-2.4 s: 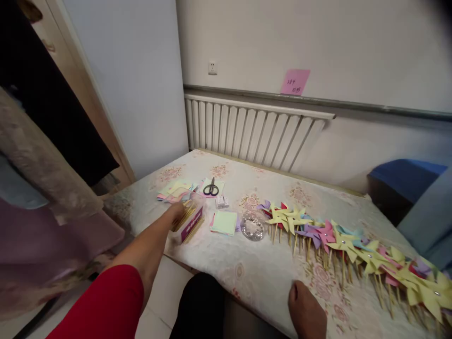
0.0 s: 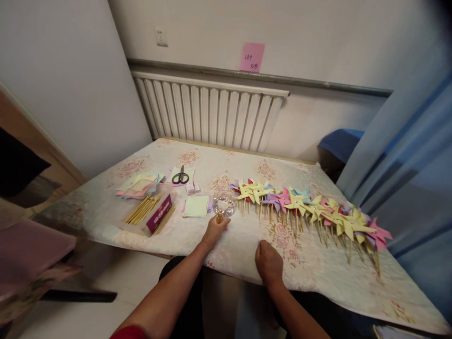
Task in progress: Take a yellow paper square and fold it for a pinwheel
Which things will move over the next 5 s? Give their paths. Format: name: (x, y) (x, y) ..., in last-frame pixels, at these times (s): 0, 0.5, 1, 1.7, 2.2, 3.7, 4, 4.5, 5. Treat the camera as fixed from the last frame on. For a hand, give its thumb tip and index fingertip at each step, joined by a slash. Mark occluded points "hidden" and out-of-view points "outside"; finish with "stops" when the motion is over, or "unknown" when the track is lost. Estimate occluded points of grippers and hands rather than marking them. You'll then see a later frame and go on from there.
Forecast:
bundle of wooden sticks: (220, 218) (218, 221) (202, 214) (171, 215) (172, 215) (168, 220) (168, 220) (168, 220) (172, 214)
left hand: (230, 217)/(224, 223) (229, 223)/(222, 228) (209, 219)/(205, 222) (168, 220)/(168, 218) (173, 221)/(170, 220) (180, 231)/(184, 229) (179, 230)/(182, 228) (179, 230)/(184, 224) (174, 222)/(176, 221)

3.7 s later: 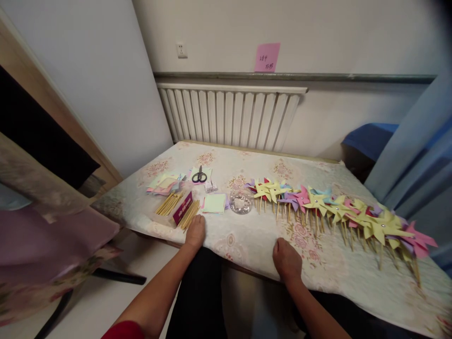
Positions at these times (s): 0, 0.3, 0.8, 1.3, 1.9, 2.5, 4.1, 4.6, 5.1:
left hand: (200, 225)/(204, 223) (199, 224)/(202, 222) (200, 223)/(204, 219) (195, 216)/(197, 216) (194, 215)/(195, 215) (200, 216)/(202, 217) (267, 237)/(266, 238) (270, 237)/(269, 236) (272, 238)/(268, 238)
right hand: (278, 244)/(279, 248) (278, 244)/(279, 248) (278, 244)/(279, 249) (278, 244)/(279, 248) (279, 244)/(279, 248) (279, 244)/(279, 248) (280, 233)/(281, 238) (217, 208)/(216, 212) (222, 195)/(222, 198)

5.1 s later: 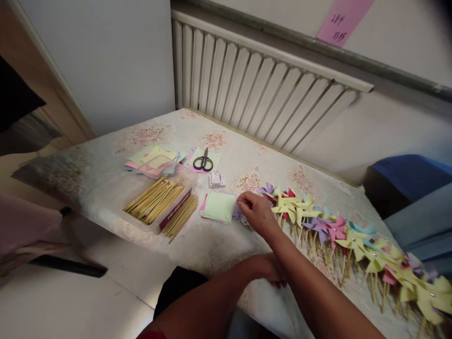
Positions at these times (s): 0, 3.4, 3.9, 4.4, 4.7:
pale yellow paper square: (220, 206) (218, 198) (230, 190) (265, 202) (296, 222)
right hand: (241, 203)/(239, 207) (225, 203)/(222, 206) (242, 192)/(236, 195) (281, 205)/(277, 209) (313, 228)/(307, 224)

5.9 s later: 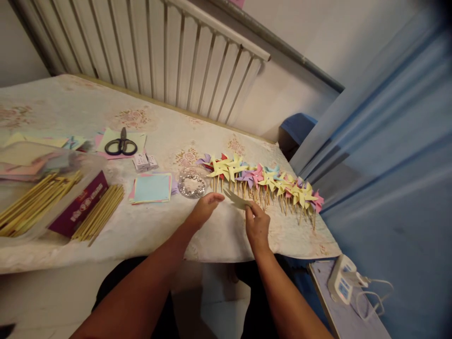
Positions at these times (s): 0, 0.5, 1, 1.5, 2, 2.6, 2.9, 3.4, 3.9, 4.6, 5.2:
pale yellow paper square: (237, 199) (226, 228) (225, 226) (226, 226) (226, 226) (224, 227) (222, 229) hidden hidden (225, 229) (217, 232)
left hand: (221, 203)/(222, 200) (213, 228)/(218, 217) (216, 239)/(218, 223) (192, 224)/(192, 212) (192, 224)/(192, 212) (192, 224)/(190, 212) (192, 224)/(191, 212) (223, 222)/(223, 208) (228, 225)/(227, 213) (217, 230)/(216, 215) (215, 230)/(215, 215)
right hand: (246, 208)/(240, 205) (232, 251)/(229, 233) (225, 252)/(227, 230) (236, 259)/(232, 245) (228, 257)/(226, 241) (218, 264)/(219, 245) (219, 249)/(222, 227) (213, 249)/(216, 226) (211, 252)/(216, 226) (224, 248)/(233, 224) (213, 248)/(218, 223)

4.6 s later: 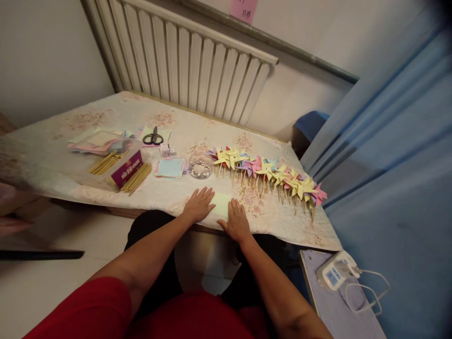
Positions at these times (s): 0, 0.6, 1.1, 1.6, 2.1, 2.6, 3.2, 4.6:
left hand: (214, 205)/(215, 194) (213, 204)/(215, 194) (207, 199)/(209, 192) (206, 195)/(203, 199) (215, 202)/(207, 198) (213, 201)/(210, 201) (213, 207)/(212, 201) (218, 208)/(220, 196)
right hand: (218, 219)/(228, 202) (209, 217)/(216, 199) (224, 218)/(232, 204) (225, 222)/(232, 209) (224, 223)/(232, 208) (224, 222)/(232, 208) (238, 215)/(232, 214) (226, 229)/(220, 219)

